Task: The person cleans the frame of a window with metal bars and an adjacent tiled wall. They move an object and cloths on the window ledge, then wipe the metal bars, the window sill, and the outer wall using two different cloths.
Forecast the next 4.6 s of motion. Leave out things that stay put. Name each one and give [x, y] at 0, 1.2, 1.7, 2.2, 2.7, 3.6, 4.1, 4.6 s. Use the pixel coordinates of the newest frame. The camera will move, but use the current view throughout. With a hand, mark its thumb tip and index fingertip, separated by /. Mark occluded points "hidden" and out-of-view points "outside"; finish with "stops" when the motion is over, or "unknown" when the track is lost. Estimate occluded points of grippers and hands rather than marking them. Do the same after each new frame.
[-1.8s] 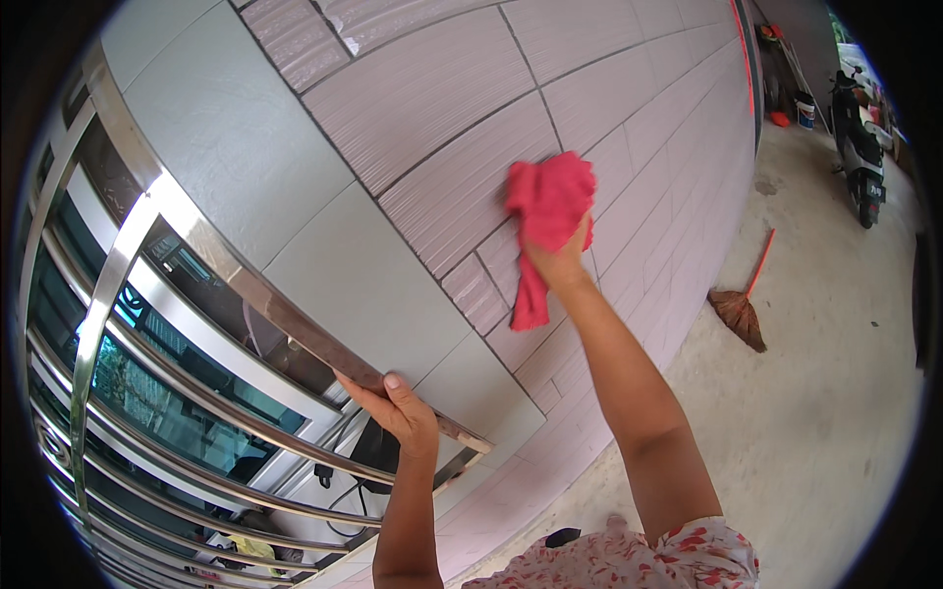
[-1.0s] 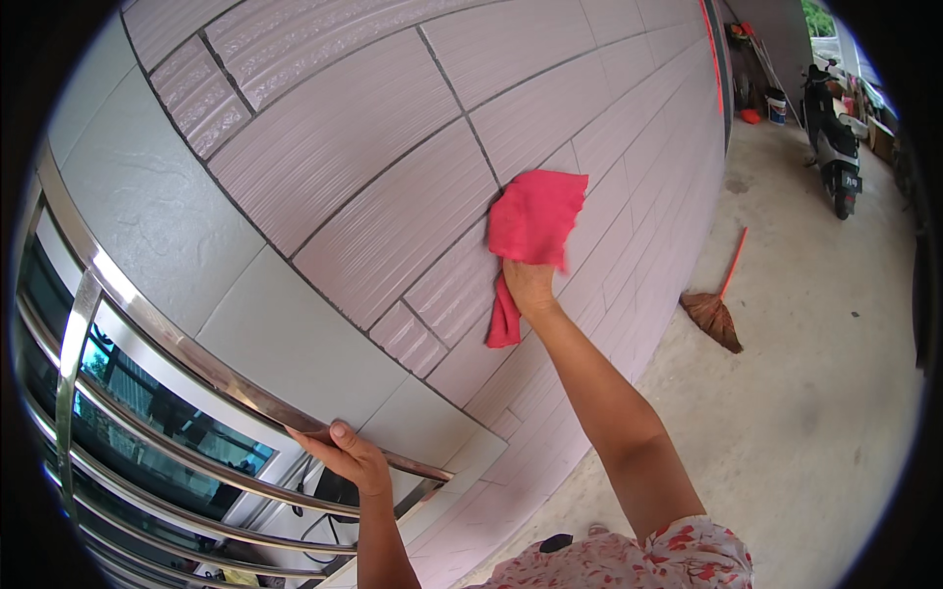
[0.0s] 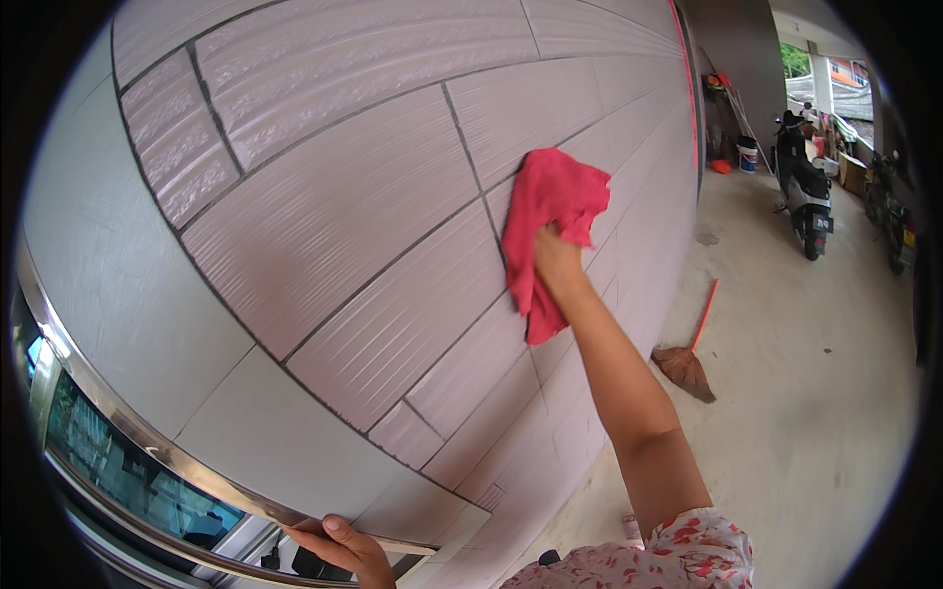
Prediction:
red cloth: [550, 214] [462, 183] [553, 207] [490, 312] [559, 301] [590, 310] [478, 469] [569, 362]
left hand: [323, 521]/[278, 518] [301, 527]/[293, 526] [300, 525]/[293, 523] stops
right hand: [516, 219]/[520, 183] [458, 204]/[465, 186] [525, 234]/[529, 209] [507, 323]/[503, 315] [551, 301]/[551, 283] [580, 308]/[587, 292] [470, 481]/[455, 452] [559, 366]/[565, 348]

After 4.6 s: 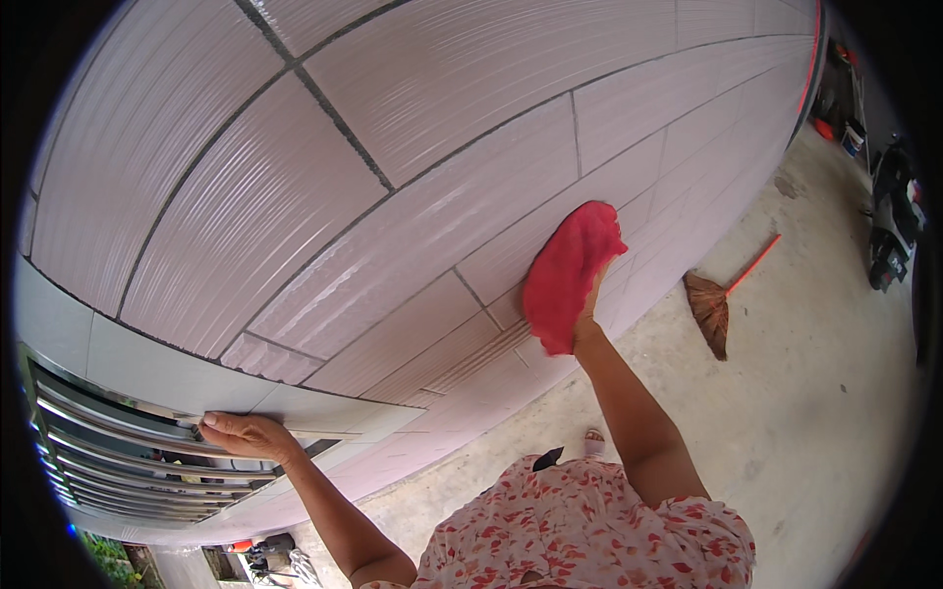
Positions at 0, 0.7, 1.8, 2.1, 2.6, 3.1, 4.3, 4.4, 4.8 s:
red cloth: [569, 272] [624, 404] [447, 390] [497, 340] [568, 184] [586, 68] [721, 34] [726, 45] [533, 230]
left hand: [205, 417]/[208, 408] [206, 414]/[212, 406] [207, 415]/[217, 406] [206, 417]/[217, 409] [207, 413]/[212, 404] [208, 416]/[207, 409] [203, 416]/[200, 409] [202, 416]/[198, 410] [398, 295]/[339, 269]
right hand: [553, 275]/[571, 252] [631, 390]/[639, 382] [441, 396]/[449, 383] [494, 335]/[504, 321] [509, 181]/[521, 164] [579, 53]/[586, 29] [715, 44]/[716, 23] [711, 58]/[713, 35] [522, 256]/[514, 232]

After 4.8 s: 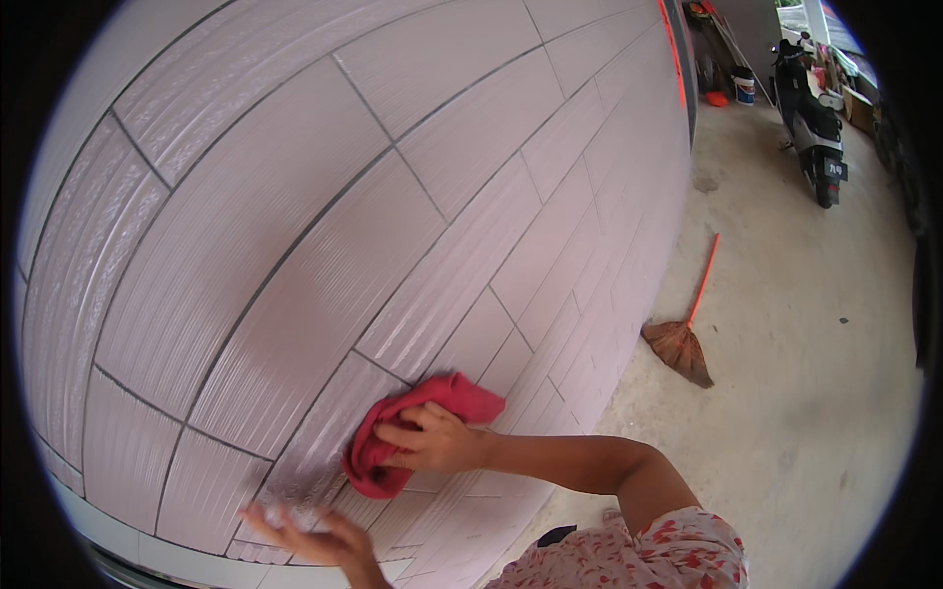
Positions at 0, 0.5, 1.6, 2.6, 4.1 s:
red cloth: [410, 424] [567, 200] [562, 311] [512, 383] [286, 550]
left hand: [311, 509]/[267, 504] [348, 432]/[311, 411] [342, 435]/[302, 416] [364, 427]/[326, 406] [313, 553]/[301, 546]
right hand: [409, 445]/[392, 433] [560, 236]/[552, 201] [552, 338]/[552, 317] [503, 386]/[498, 379] [358, 439]/[342, 406]

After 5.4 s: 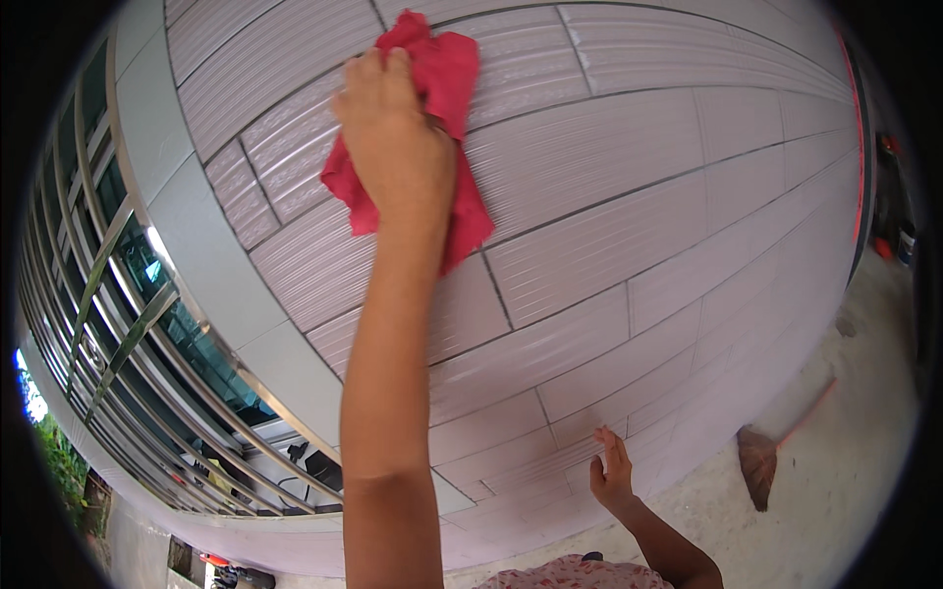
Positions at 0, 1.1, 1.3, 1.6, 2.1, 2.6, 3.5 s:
red cloth: [421, 135] [690, 209] [666, 321] [718, 322] [740, 182] [743, 332] [771, 221]
left hand: [425, 104]/[429, 61] [699, 200]/[710, 168] [701, 328]/[710, 315] [729, 322]/[742, 312] [736, 181]/[745, 158] [760, 345]/[761, 340] [776, 237]/[777, 221]
right hand: [601, 457]/[607, 426] [695, 453]/[702, 426] [713, 463]/[722, 437] [740, 478]/[748, 458] [768, 465]/[770, 455] [800, 405]/[799, 400] [796, 378]/[791, 381]

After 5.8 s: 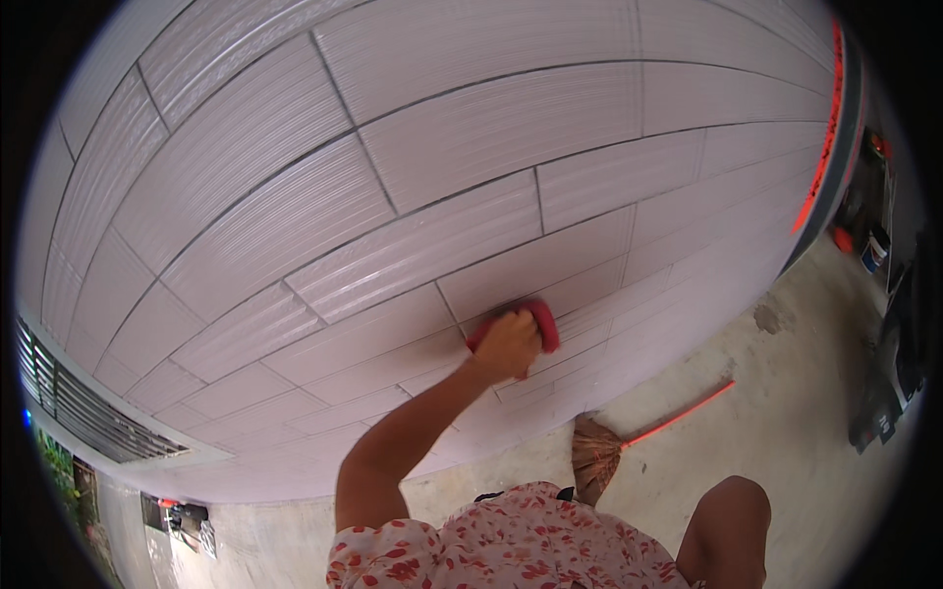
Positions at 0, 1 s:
red cloth: [519, 324] [448, 387]
left hand: [532, 346]/[526, 340] [473, 399]/[479, 390]

